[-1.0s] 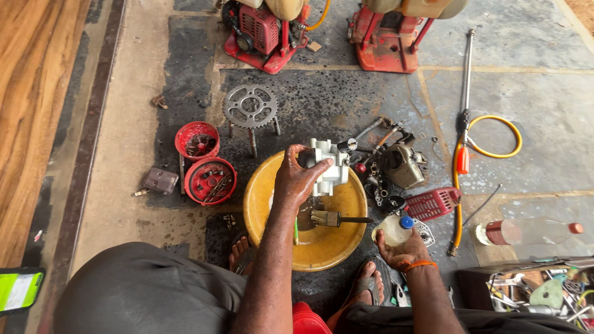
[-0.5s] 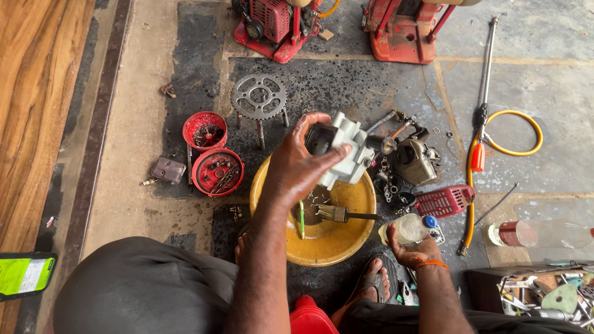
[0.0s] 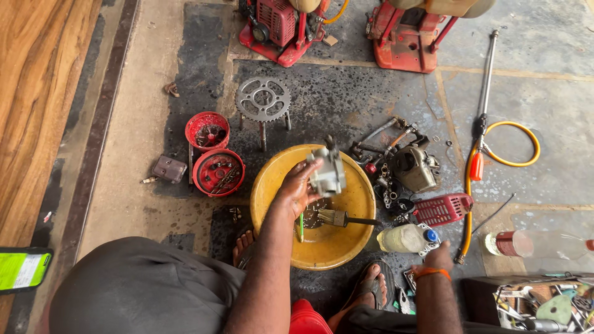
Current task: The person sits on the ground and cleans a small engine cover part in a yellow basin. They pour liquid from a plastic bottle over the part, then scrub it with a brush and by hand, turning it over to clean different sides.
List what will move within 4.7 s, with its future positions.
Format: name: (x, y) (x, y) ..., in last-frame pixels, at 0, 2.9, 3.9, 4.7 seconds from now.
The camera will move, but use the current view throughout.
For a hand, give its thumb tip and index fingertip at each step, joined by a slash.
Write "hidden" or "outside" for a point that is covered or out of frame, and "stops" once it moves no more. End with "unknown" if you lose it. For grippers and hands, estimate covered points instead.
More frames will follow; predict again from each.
silver engine crankcase housing: (327, 171) (139, 251) stops
small silver engine cover: (428, 243) (428, 239) (430, 198) (306, 180)
black-handled cleaning brush: (344, 219) (344, 219) (344, 219) (334, 203)
right hand: (451, 232)/(435, 250) (429, 223)/(431, 227) (448, 195)/(445, 168) (340, 193)/(340, 209)

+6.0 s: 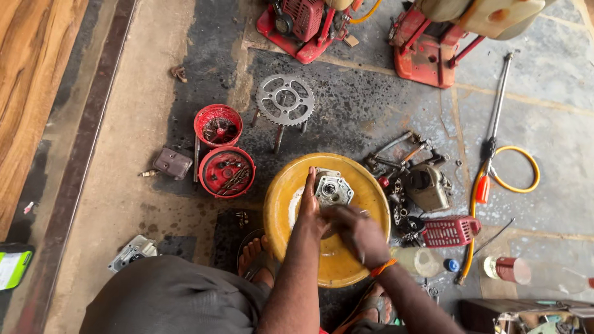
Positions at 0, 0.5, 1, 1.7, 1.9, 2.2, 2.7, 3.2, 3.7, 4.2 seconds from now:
small silver engine cover: (333, 191) (335, 192) (334, 199) (334, 201) (339, 207) (340, 209) (334, 201) (331, 200) (327, 185) (324, 192)
black-handled cleaning brush: (345, 228) (344, 245) (341, 243) (344, 243) (362, 228) (360, 222) (343, 234) (363, 193) (363, 202) (341, 216)
left hand: (309, 163)/(337, 169) (317, 161)/(336, 167) (326, 167)/(341, 175) (328, 171)/(334, 179) (329, 172)/(338, 180) (331, 173)/(335, 186) (326, 172)/(335, 181) (316, 171)/(320, 181) (320, 168)/(319, 172) (306, 165)/(319, 166)
right hand: (341, 221)/(331, 208) (343, 223)/(334, 210) (344, 229)/(334, 215) (346, 224)/(342, 214) (352, 218)/(347, 211) (355, 217)/(351, 206) (348, 213)/(344, 206) (351, 201)/(352, 197) (346, 203)/(344, 199) (334, 216)/(336, 209)

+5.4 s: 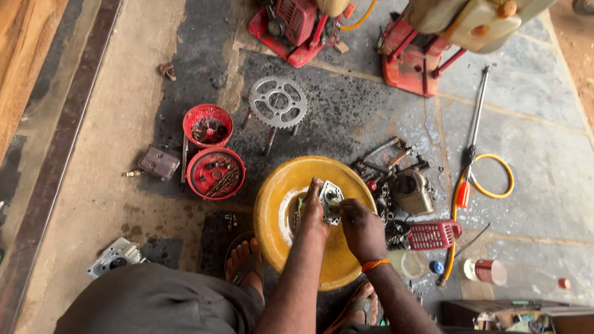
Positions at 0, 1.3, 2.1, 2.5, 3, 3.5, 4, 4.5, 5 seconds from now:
small silver engine cover: (330, 201) (320, 200) (311, 208) (313, 225) (309, 224) (311, 223) (305, 225) (307, 215) (313, 213)
black-handled cleaning brush: (346, 212) (331, 241) (332, 230) (348, 220) (329, 219) (332, 215) (329, 211) (345, 223) (333, 209)
left hand: (316, 172)/(325, 175) (310, 174)/(325, 181) (306, 178)/(312, 186) (325, 194)/(325, 202) (317, 194)/(308, 202) (316, 191)/(310, 199) (308, 189)/(303, 199) (308, 183)/(315, 191) (314, 179)/(304, 189)
right hand: (340, 212)/(339, 206) (330, 221)/(326, 211) (312, 224)/(312, 216) (337, 217)/(328, 205) (327, 221)/(321, 210) (330, 218)/(322, 209) (327, 210)/(322, 200) (326, 220)/(324, 219) (333, 211)/(332, 203)

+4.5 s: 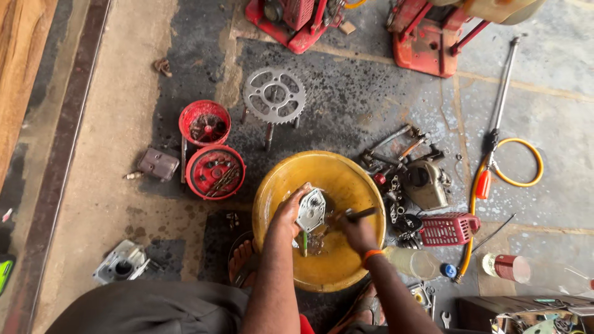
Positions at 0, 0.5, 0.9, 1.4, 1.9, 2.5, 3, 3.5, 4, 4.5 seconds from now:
small silver engine cover: (311, 210) (318, 207) (316, 199) (316, 208) (323, 200) (319, 197) (306, 198) (310, 197) (327, 194) (336, 201)
black-handled cleaning brush: (352, 217) (338, 203) (360, 209) (352, 205) (332, 207) (337, 203) (357, 209) (371, 208) (340, 231) (357, 228)
left hand: (310, 177)/(319, 184) (317, 172)/(309, 182) (314, 170)/(314, 179) (315, 172)/(313, 189) (311, 170)/(316, 174) (308, 172)/(313, 175) (282, 171)/(295, 172) (292, 169)/(309, 170) (316, 170)/(331, 175) (326, 172)/(345, 176)
right hand: (331, 214)/(330, 213) (337, 205)/(337, 197) (340, 206)/(338, 196) (339, 212)/(332, 198) (329, 205)/(326, 198) (331, 197)/(331, 196) (343, 206)/(344, 201) (345, 207)/(342, 203) (337, 218)/(332, 205) (356, 211)/(351, 196)

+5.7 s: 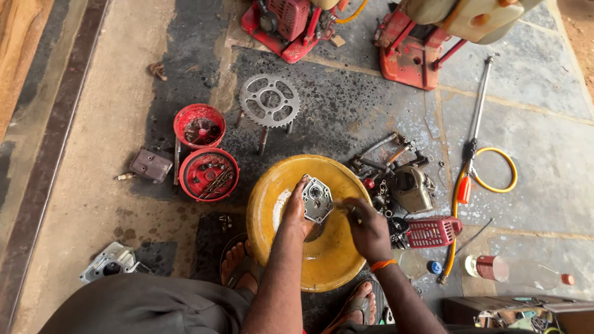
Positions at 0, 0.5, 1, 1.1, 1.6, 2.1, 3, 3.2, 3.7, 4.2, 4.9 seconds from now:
small silver engine cover: (316, 200) (319, 202) (305, 193) (300, 190) (307, 190) (330, 193) (321, 186) (328, 188) (327, 191) (323, 197) (322, 194)
black-handled cleaning brush: (354, 212) (361, 218) (345, 212) (359, 215) (363, 216) (355, 230) (353, 238) (359, 232) (352, 228) (336, 252) (348, 237)
left hand: (305, 175)/(320, 177) (300, 171)/(323, 183) (284, 175)/(312, 179) (276, 176)/(305, 175) (279, 174)/(311, 170) (310, 175)/(338, 185) (295, 173)/(327, 169) (303, 169)/(334, 171) (301, 174)/(336, 175) (302, 177)/(331, 185) (301, 174)/(322, 180)
right hand: (345, 214)/(342, 205) (336, 212)/(334, 209) (335, 211)/(335, 200) (344, 201)/(344, 196) (341, 214)/(337, 205) (337, 225)/(333, 212) (344, 225)/(343, 212) (338, 224)/(336, 210) (342, 226)/(335, 213) (333, 230)/(326, 219) (331, 230)/(326, 220)

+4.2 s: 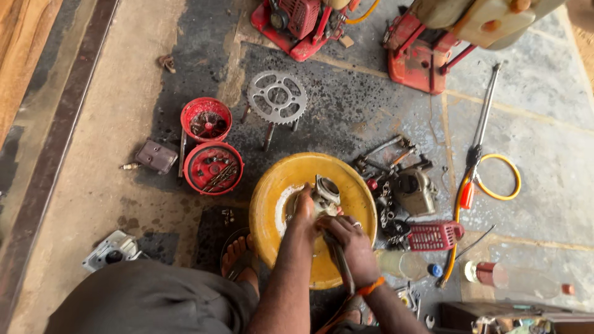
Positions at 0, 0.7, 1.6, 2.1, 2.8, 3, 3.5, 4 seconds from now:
small silver engine cover: (326, 196) (325, 193) (310, 193) (328, 193) (333, 195) (333, 201) (332, 192) (328, 192)
black-handled cleaning brush: (337, 250) (350, 236) (324, 239) (335, 197) (347, 212) (350, 215) (346, 211) (341, 201)
left hand: (305, 175)/(334, 185) (304, 172)/(325, 179) (287, 177)/(305, 173) (297, 172)/(330, 177) (319, 175)/(330, 182) (324, 185)/(333, 193) (324, 180)/(326, 193) (323, 183)/(312, 191)
right hand: (335, 229)/(328, 218) (333, 229)/(328, 218) (310, 232)/(311, 228) (328, 207)/(328, 198) (344, 213)/(341, 198) (342, 212)/(339, 199) (347, 216)/(346, 207) (345, 217)/(343, 205)

